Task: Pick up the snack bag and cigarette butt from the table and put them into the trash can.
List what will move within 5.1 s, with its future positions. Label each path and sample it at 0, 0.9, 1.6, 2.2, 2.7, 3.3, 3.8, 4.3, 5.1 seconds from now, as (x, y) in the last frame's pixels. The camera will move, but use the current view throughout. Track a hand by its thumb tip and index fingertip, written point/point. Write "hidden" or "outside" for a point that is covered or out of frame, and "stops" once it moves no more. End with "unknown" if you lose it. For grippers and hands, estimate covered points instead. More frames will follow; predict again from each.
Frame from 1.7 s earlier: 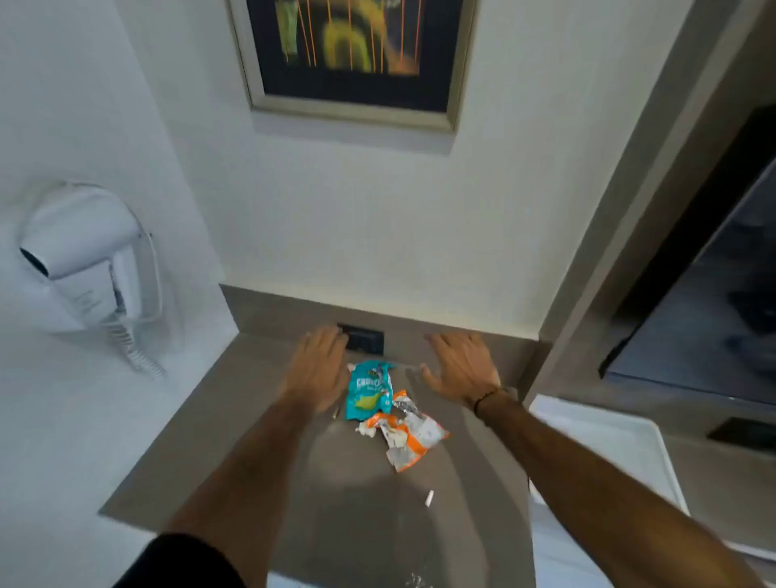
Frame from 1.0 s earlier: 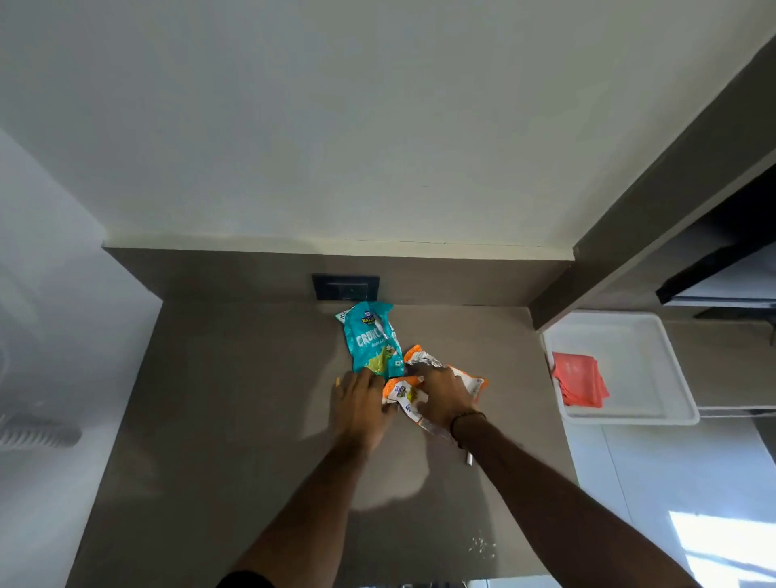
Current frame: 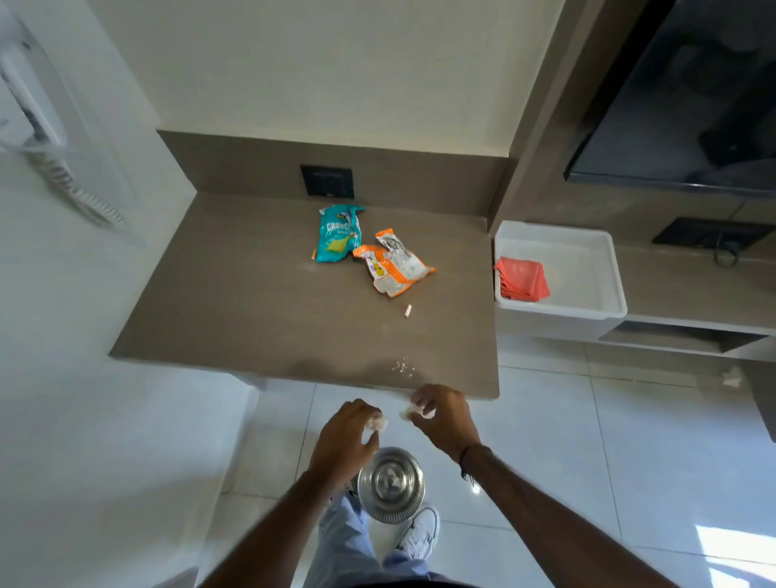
teal snack bag: (338, 233) (338, 233) (349, 241) (378, 267) (408, 387) (400, 509) (385, 479) stops
orange and white snack bag: (394, 264) (394, 264) (399, 264) (403, 261) (399, 356) (401, 469) (398, 479) stops
left hand: (376, 437)/(380, 420) (338, 360)/(342, 348) (345, 232)/(335, 213) (369, 246)/(365, 227) (349, 326)/(332, 316) (360, 357)/(339, 330) (362, 357)/(340, 329) (340, 340)/(335, 319) (301, 264)/(309, 261)
right hand: (408, 420)/(414, 409) (404, 348)/(398, 350) (405, 247)/(414, 248) (384, 229)/(383, 242) (418, 380)/(417, 366) (408, 477)/(411, 472) (402, 477)/(405, 469) (386, 334)/(385, 332) (398, 307)/(401, 305)

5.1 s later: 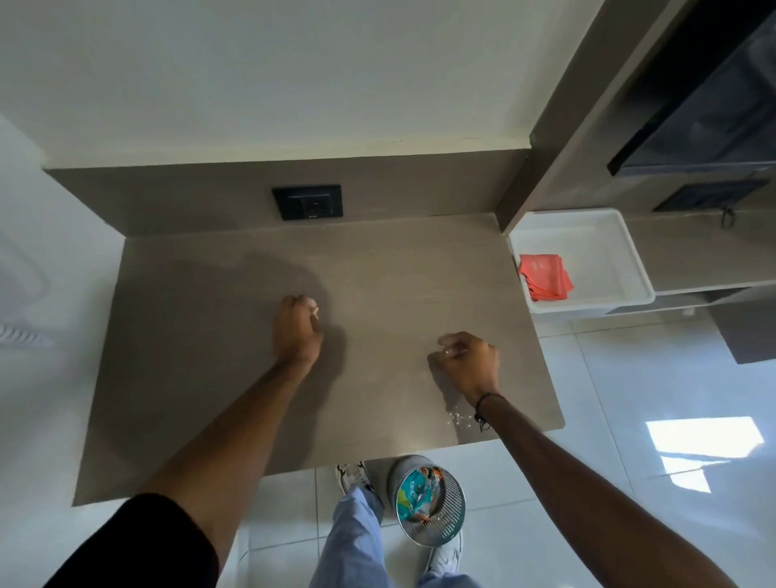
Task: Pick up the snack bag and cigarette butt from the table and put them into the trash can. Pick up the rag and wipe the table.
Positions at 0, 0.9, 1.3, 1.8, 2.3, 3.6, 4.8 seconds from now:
red rag: (546, 276) (546, 276) (546, 276) (546, 276) (550, 278) (512, 376) (512, 376)
round metal trash can: (427, 502) (427, 502) (427, 502) (427, 502) (427, 502) (427, 502) (435, 523)
left hand: (305, 319)/(313, 311) (452, 513)/(447, 488) (474, 418)/(456, 396) (529, 315)/(505, 280) (543, 279)/(547, 247) (492, 465)/(501, 460) (406, 541)/(393, 530)
right hand: (442, 355)/(440, 347) (493, 508)/(493, 489) (527, 422)/(526, 403) (570, 309)/(603, 278) (553, 276)/(558, 272) (544, 450)/(553, 448) (493, 543)/(488, 543)

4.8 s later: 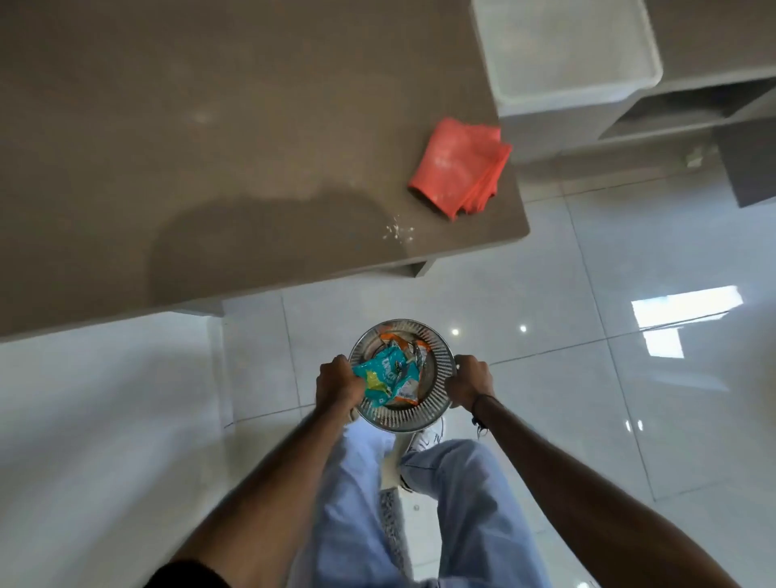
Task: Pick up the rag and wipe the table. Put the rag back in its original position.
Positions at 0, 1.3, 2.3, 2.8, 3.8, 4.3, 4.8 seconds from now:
red rag: (461, 166) (439, 169) (461, 160) (311, 260) (387, 205) stops
round metal trash can: (401, 375) (359, 357) (345, 357) (338, 364) (385, 374) (402, 374) (396, 368)
left hand: (359, 379)/(348, 373) (314, 391)/(304, 387) (288, 401)/(278, 397) (274, 406)/(267, 399) (325, 380)/(323, 381) (384, 384)/(374, 377) (385, 370)/(385, 366)
right hand: (450, 374)/(446, 376) (442, 193)/(440, 163) (449, 175)/(447, 164) (305, 271)/(297, 257) (413, 356)/(413, 336) (416, 366)/(424, 351) (423, 351)/(422, 346)

